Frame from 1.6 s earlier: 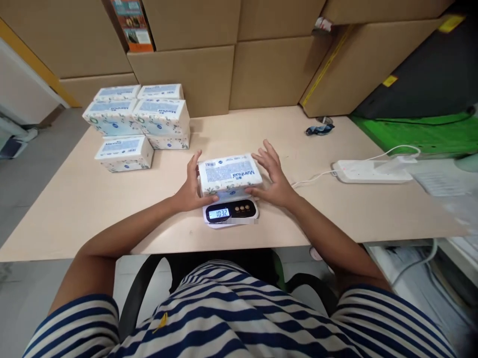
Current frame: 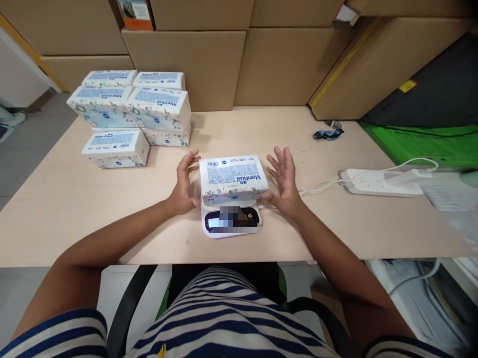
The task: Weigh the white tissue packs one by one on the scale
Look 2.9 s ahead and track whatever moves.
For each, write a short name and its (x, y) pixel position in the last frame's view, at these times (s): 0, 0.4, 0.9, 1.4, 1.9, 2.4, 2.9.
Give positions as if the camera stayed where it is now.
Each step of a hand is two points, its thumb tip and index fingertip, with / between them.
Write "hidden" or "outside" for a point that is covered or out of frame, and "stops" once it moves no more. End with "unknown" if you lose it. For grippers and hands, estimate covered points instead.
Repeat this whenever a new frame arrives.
white Manhua tissue pack: (232, 179) (229, 184) (265, 141) (262, 121) (255, 110) (249, 109) (248, 109)
left hand: (196, 211)/(190, 154) (215, 214)/(195, 157) (209, 180)/(182, 144) (206, 172)/(189, 150) (207, 169)/(196, 154) (207, 170)/(200, 156) (207, 171)/(202, 158)
right hand: (262, 200)/(284, 146) (239, 211)/(253, 156) (272, 155)/(296, 121) (260, 134)/(258, 116) (250, 122)/(249, 106) (246, 122)/(243, 103) (244, 122)/(244, 104)

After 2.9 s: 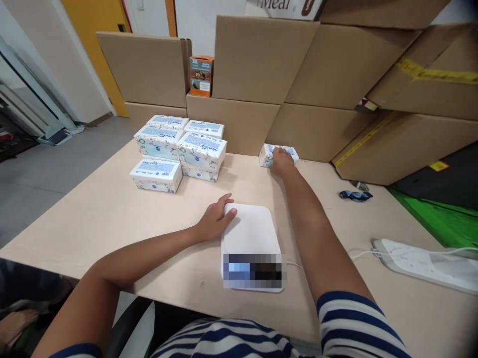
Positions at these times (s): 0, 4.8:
white Manhua tissue pack: (156, 175) (270, 210)
left hand: (236, 208)/(230, 194) (232, 196)/(244, 183)

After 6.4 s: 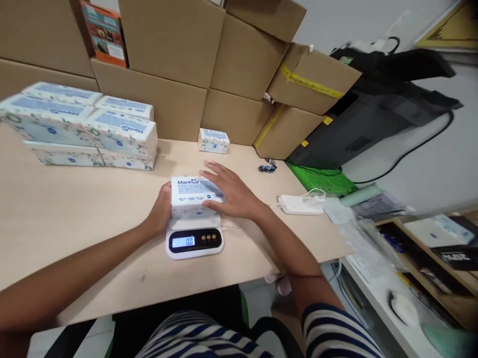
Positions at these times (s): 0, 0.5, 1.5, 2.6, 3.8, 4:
white Manhua tissue pack: (196, 196) (210, 144) (210, 134) (210, 136) (219, 137) (219, 137)
white Manhua tissue pack: (122, 132) (122, 132) (122, 132) (122, 132) (126, 144) (128, 146)
right hand: (197, 210)/(194, 170) (213, 164)/(203, 132) (208, 139)/(209, 132) (206, 138)/(206, 129) (130, 162)/(125, 127) (134, 162)/(125, 132)

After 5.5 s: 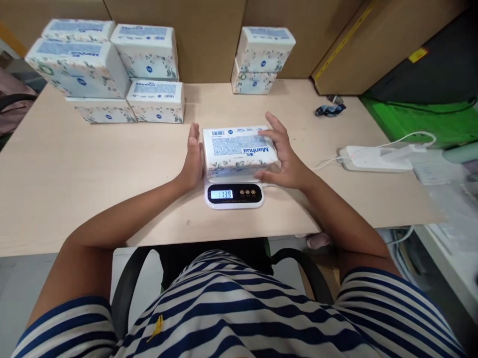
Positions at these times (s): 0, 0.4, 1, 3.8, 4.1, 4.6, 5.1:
white Manhua tissue pack: (239, 151) (241, 146) (242, 145) (242, 146) (223, 147) (260, 101) (251, 92)
right hand: (251, 174)/(249, 133) (292, 150)/(300, 112) (285, 159)/(280, 118) (247, 186)/(232, 130) (222, 173)/(195, 128) (256, 112)/(250, 80) (245, 105)/(237, 85)

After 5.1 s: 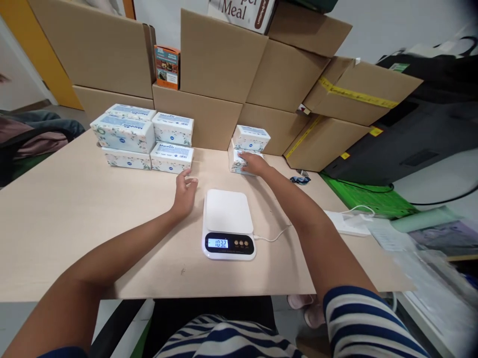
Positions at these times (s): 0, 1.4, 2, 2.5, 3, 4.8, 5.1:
white Manhua tissue pack: (172, 157) (171, 166) (183, 173) (198, 165) (241, 203) (253, 202) (266, 145)
left hand: (194, 179)/(190, 171) (158, 165)/(152, 162) (158, 162)/(163, 164) (183, 172)/(173, 150) (206, 194)/(204, 171) (214, 222)/(217, 172) (180, 166)/(178, 158)
right hand: (242, 170)/(237, 156) (178, 176)/(178, 163) (193, 183)/(185, 167) (204, 185)/(210, 145) (264, 212)/(259, 178) (258, 214)/(264, 192) (262, 159)/(277, 141)

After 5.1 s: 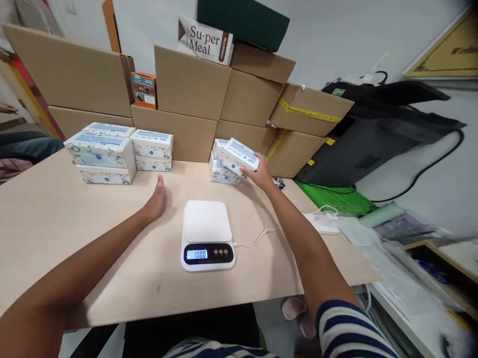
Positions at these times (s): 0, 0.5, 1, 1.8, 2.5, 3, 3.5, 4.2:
white Manhua tissue pack: (241, 157) (232, 161) (229, 161) (237, 159) stops
white Manhua tissue pack: (152, 144) (152, 144) (152, 144) (152, 144) (160, 155) (209, 173) (212, 212) (213, 208)
left hand: (160, 179)/(160, 172) (172, 185)/(169, 178) (175, 188)/(172, 182) (170, 185)/(172, 182) (169, 187)/(168, 184) (154, 179)/(157, 174) (150, 173)/(159, 172) (181, 181)/(199, 193)
right hand: (240, 170)/(252, 153) (240, 170)/(239, 156) (232, 173)/(233, 152) (184, 182)/(175, 173) (159, 163)/(164, 146) (204, 192)/(211, 151) (216, 228)/(228, 184) (261, 225)/(282, 187)

